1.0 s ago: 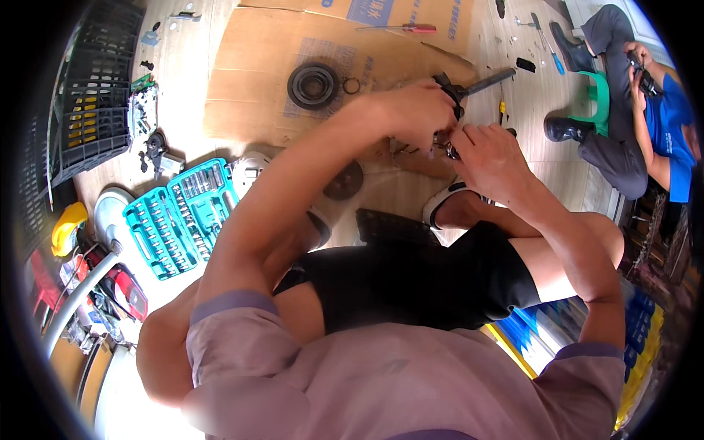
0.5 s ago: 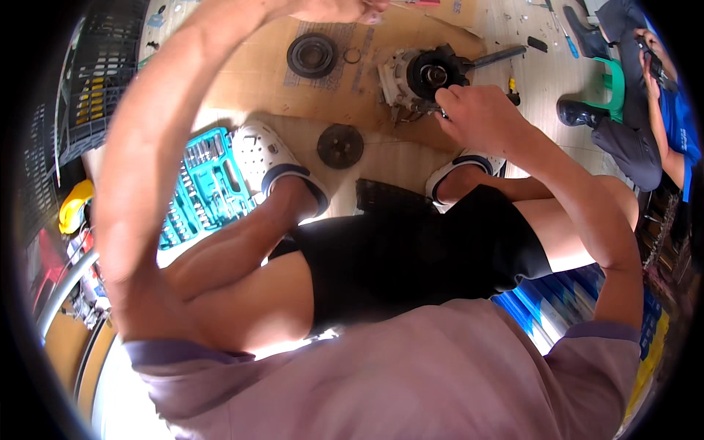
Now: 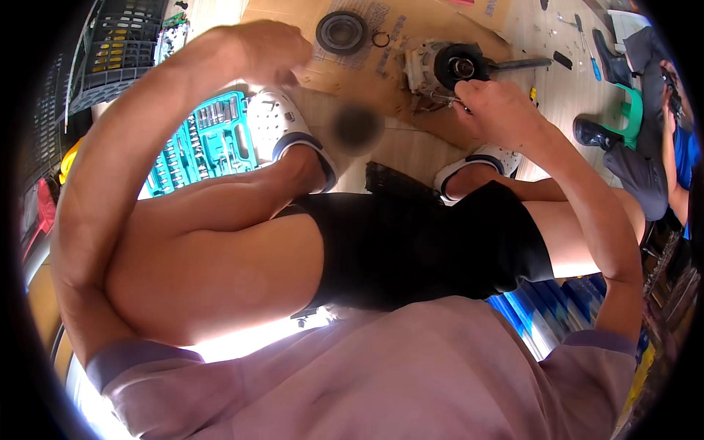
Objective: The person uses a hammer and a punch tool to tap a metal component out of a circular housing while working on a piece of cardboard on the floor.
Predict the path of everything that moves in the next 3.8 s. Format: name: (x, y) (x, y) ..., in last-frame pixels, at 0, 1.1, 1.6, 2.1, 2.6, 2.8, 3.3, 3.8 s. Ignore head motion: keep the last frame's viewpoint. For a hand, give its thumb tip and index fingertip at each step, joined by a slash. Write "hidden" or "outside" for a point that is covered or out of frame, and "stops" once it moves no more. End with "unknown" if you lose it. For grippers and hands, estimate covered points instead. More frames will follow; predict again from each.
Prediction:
slim metal punch tool: (458, 103) (443, 93) (451, 89) (451, 50) (439, 48) stops
hammer with dark handle: (517, 64) (517, 64) (517, 64) (517, 64) (505, 16) (496, 3) (511, 24) (508, 20)
left hand: (291, 81)/(295, 65) (317, 62)/(309, 48) (316, 60)/(312, 46) (317, 61)/(314, 47) (312, 66)/(311, 53) (312, 65)/(306, 54) (307, 66)/(298, 55) (311, 58)/(315, 45)
right hand: (461, 104)/(472, 100) (449, 96)/(460, 92) (445, 86)/(454, 81) (450, 51)/(462, 48) (462, 50)/(462, 44) (465, 48)/(462, 43) (450, 54)/(457, 49) (452, 51)/(457, 46)

